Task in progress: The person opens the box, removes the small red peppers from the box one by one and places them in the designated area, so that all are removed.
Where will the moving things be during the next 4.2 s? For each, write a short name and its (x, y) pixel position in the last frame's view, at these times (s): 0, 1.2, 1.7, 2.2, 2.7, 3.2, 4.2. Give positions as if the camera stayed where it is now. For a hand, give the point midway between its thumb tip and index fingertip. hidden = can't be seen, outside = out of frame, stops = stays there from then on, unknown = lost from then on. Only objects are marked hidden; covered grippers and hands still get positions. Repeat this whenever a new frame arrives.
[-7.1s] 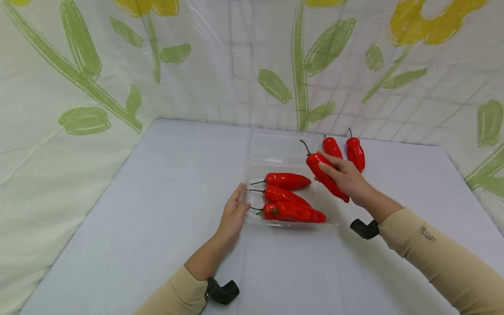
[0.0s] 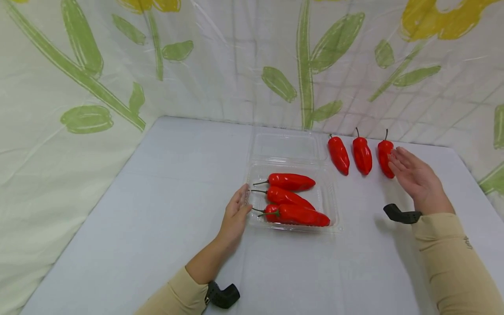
right hand: (396, 145) (331, 158) (306, 173) (292, 187) (283, 200) (284, 206) (288, 211)

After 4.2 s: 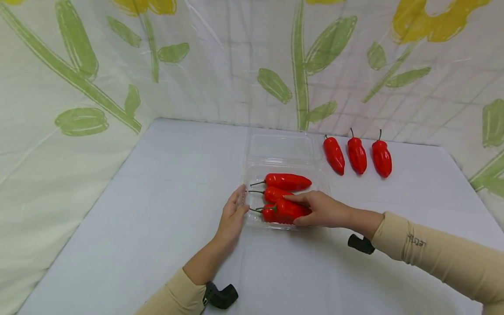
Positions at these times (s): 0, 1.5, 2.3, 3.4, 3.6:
red pepper: (294, 211) (296, 201) (304, 189) (347, 176) (357, 171)
right hand: (285, 210) (284, 204) (292, 186) (341, 162) (351, 158)

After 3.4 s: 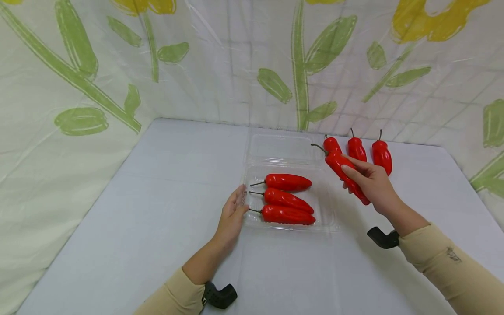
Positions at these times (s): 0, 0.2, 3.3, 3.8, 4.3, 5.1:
red pepper: (346, 176) (358, 170) hidden hidden (405, 160) (405, 160)
right hand: (340, 162) (351, 158) unknown

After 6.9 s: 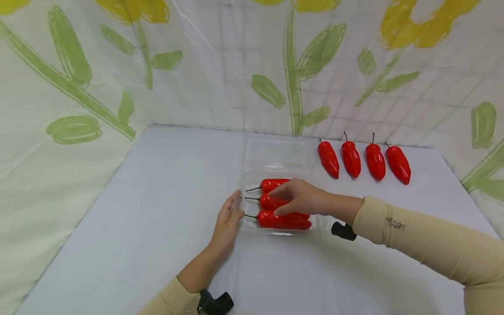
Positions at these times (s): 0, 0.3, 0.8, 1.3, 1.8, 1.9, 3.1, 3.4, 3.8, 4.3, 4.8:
red pepper: (283, 220) (283, 220) (281, 221) (280, 221) (281, 220) (282, 218) (304, 205) (310, 204) (319, 206) (338, 205) (352, 204)
right hand: (269, 206) (269, 212) (270, 223) (267, 223) (266, 221) (266, 218) (286, 196) (293, 194) (307, 192) (330, 188) (348, 185)

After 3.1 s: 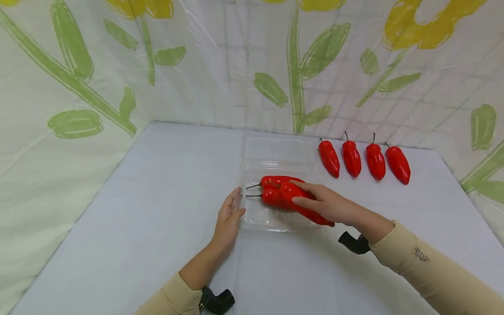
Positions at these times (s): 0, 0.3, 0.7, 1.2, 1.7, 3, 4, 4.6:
red pepper: (306, 203) (312, 202) (321, 205) (339, 204) (354, 204) (349, 209) (348, 215) (348, 215)
right hand: (288, 195) (295, 193) (309, 191) (332, 187) (349, 184) (346, 198) (346, 194) (343, 192)

